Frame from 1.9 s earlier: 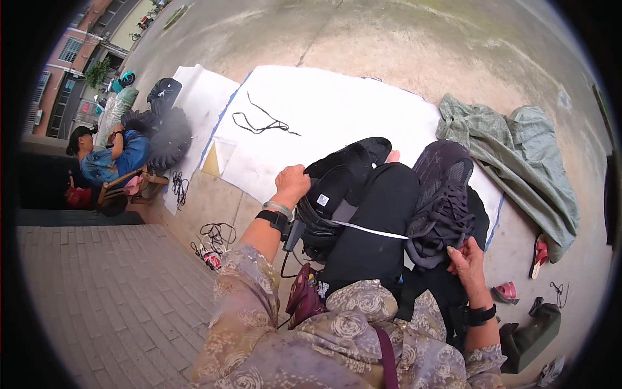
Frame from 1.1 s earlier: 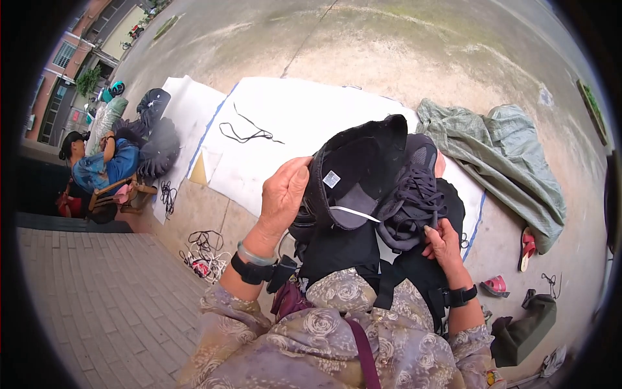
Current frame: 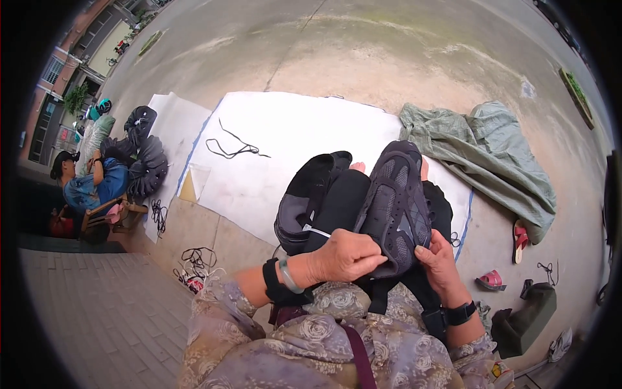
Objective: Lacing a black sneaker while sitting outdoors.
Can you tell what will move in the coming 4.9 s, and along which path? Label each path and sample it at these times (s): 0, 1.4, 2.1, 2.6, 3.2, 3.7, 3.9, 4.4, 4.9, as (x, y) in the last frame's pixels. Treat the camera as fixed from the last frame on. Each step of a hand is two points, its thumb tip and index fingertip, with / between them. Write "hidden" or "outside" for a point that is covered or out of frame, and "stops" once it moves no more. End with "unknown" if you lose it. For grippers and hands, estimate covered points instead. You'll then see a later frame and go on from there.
black sneaker upper: (395, 207) (385, 207) (402, 209) (402, 205) (395, 192) (395, 194) (399, 196) (394, 196) (380, 186)
left hand: (376, 264)/(379, 251) (332, 237)/(337, 229) (374, 244)/(359, 241) (385, 233)/(371, 231) (383, 210)/(371, 212) (381, 217)/(370, 216) (384, 226)/(370, 211) (372, 224)/(355, 199) (362, 245)/(345, 211)
right hand: (414, 247)/(416, 229) (397, 253)/(382, 234) (429, 245)/(422, 233) (428, 230)/(426, 220) (405, 228)/(425, 196) (403, 234)/(421, 203) (401, 239)/(421, 206) (446, 253)/(444, 253) (419, 252)/(419, 251)

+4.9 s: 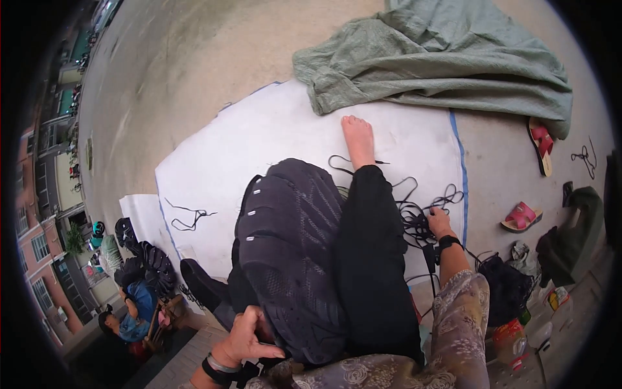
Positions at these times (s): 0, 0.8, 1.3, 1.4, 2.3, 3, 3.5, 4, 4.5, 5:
black sneaker upper: (292, 258) (273, 345) (308, 335) (295, 334) (291, 343) (291, 318) (293, 306) (297, 308) (304, 294) (300, 292)
black shoelace: hidden hidden hidden hidden hidden hidden (318, 331) (307, 300) (309, 281) (302, 280)
left hand: (284, 356)/(261, 319) outside/(387, 382) (277, 360)/(275, 353) (303, 375)/(300, 369) (303, 372)/(300, 364) (308, 346)/(307, 340) (316, 331)/(309, 330) (305, 305)/(290, 295) (311, 302)/(289, 287) (306, 295)/(286, 280)
right hand: (429, 216)/(430, 212) (364, 388)/(356, 377) (450, 269)/(450, 255) (338, 354)/(337, 331) (292, 376)/(289, 354) (390, 282)/(399, 275) (328, 341)/(327, 334) (323, 306)/(327, 303) (322, 280)/(333, 275) (314, 278)/(321, 276)

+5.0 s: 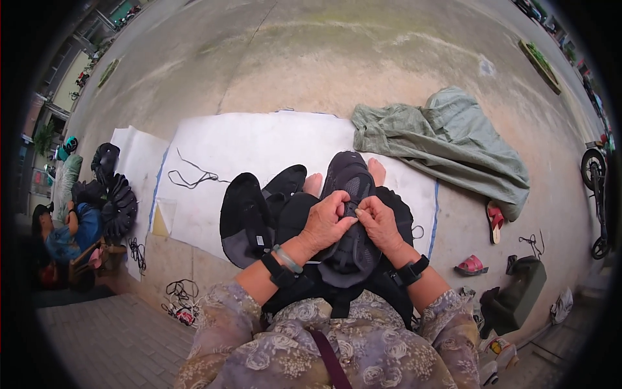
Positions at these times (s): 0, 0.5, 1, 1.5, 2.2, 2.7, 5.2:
black shoelace: (352, 209) (356, 200) (352, 201) (351, 199) (367, 209) (340, 201) (348, 197)
left hand: (351, 220)/(347, 201) (353, 204)/(350, 202) (339, 209)/(333, 211) (335, 208)/(331, 207) (321, 207)/(329, 187) (235, 173)/(236, 175) (331, 199)/(326, 205)
right hand: (358, 212)/(361, 213) (358, 204)/(364, 195) (374, 258)/(383, 228) (369, 257)/(375, 235) (395, 230)/(399, 222) (469, 249)/(472, 243) (373, 201)/(370, 204)

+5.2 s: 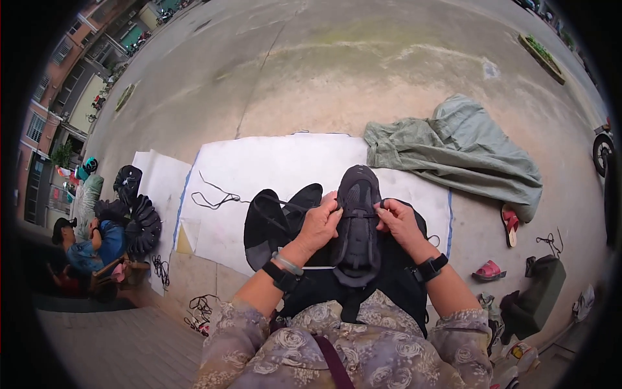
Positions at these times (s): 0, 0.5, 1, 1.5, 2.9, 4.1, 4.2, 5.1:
left hand: (341, 213)/(338, 218) (341, 211)/(338, 211) (339, 206)/(336, 207) (344, 187)/(339, 185) (340, 212)/(340, 211) (342, 205)/(341, 200) (344, 204)/(342, 200) (343, 224)/(339, 210)
right hand: (381, 212)/(379, 216) (379, 208)/(380, 204) (370, 203)/(377, 206) (370, 186)/(379, 190) (376, 210)/(377, 208) (360, 224)/(357, 211) (359, 224)/(357, 211) (349, 221)/(352, 214)

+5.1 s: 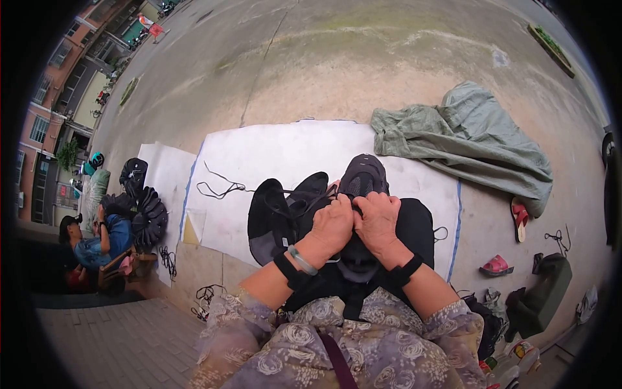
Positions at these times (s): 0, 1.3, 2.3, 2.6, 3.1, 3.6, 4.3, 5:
black shoelace: (352, 201) (353, 205) (370, 207) (368, 209) (370, 212) (372, 209) (373, 218) (383, 214)
left hand: (347, 216)/(343, 201) (346, 211)/(354, 201) (350, 193)/(345, 182) (352, 203)/(346, 197) (353, 207)/(351, 205) (345, 196)/(348, 191) (353, 208)/(346, 194) (379, 215)/(358, 172)
right hand: (354, 213)/(356, 206) (357, 209)/(360, 209) (398, 235)/(401, 222) (377, 229)/(385, 214) (373, 235)/(380, 234) (398, 251)/(394, 241) (416, 276)/(428, 253) (386, 227)/(393, 205)

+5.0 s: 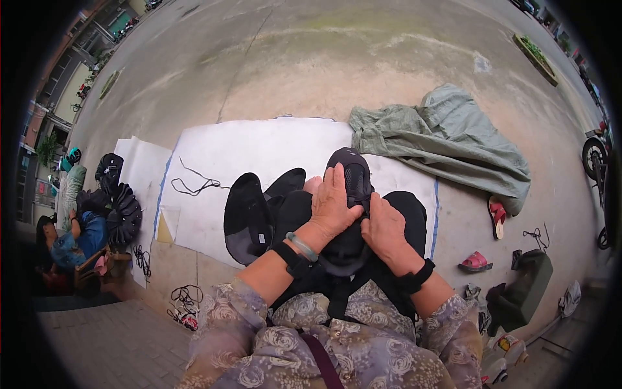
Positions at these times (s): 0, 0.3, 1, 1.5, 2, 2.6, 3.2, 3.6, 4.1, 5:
black shoelace: (363, 206) (363, 204) (354, 202) (328, 205) (351, 199) (350, 203) (340, 208) (336, 212) (344, 209) (343, 203)
left hand: (359, 208)/(338, 164) (351, 208)/(344, 164) (337, 217)/(334, 214) (196, 230)/(187, 231) (338, 207)/(333, 198) (328, 220)/(317, 218) (221, 273)/(213, 274) (208, 272)/(201, 273) (207, 264)/(200, 261) (123, 241)/(122, 243)
right hand: (366, 219)/(373, 197) (370, 215)/(372, 207) (369, 217)/(376, 200) (356, 221)/(377, 188) (368, 197)/(367, 189) (374, 190)/(370, 186) (366, 185)/(360, 181) (353, 249)/(373, 232) (365, 233)/(384, 224) (541, 272)/(542, 269)

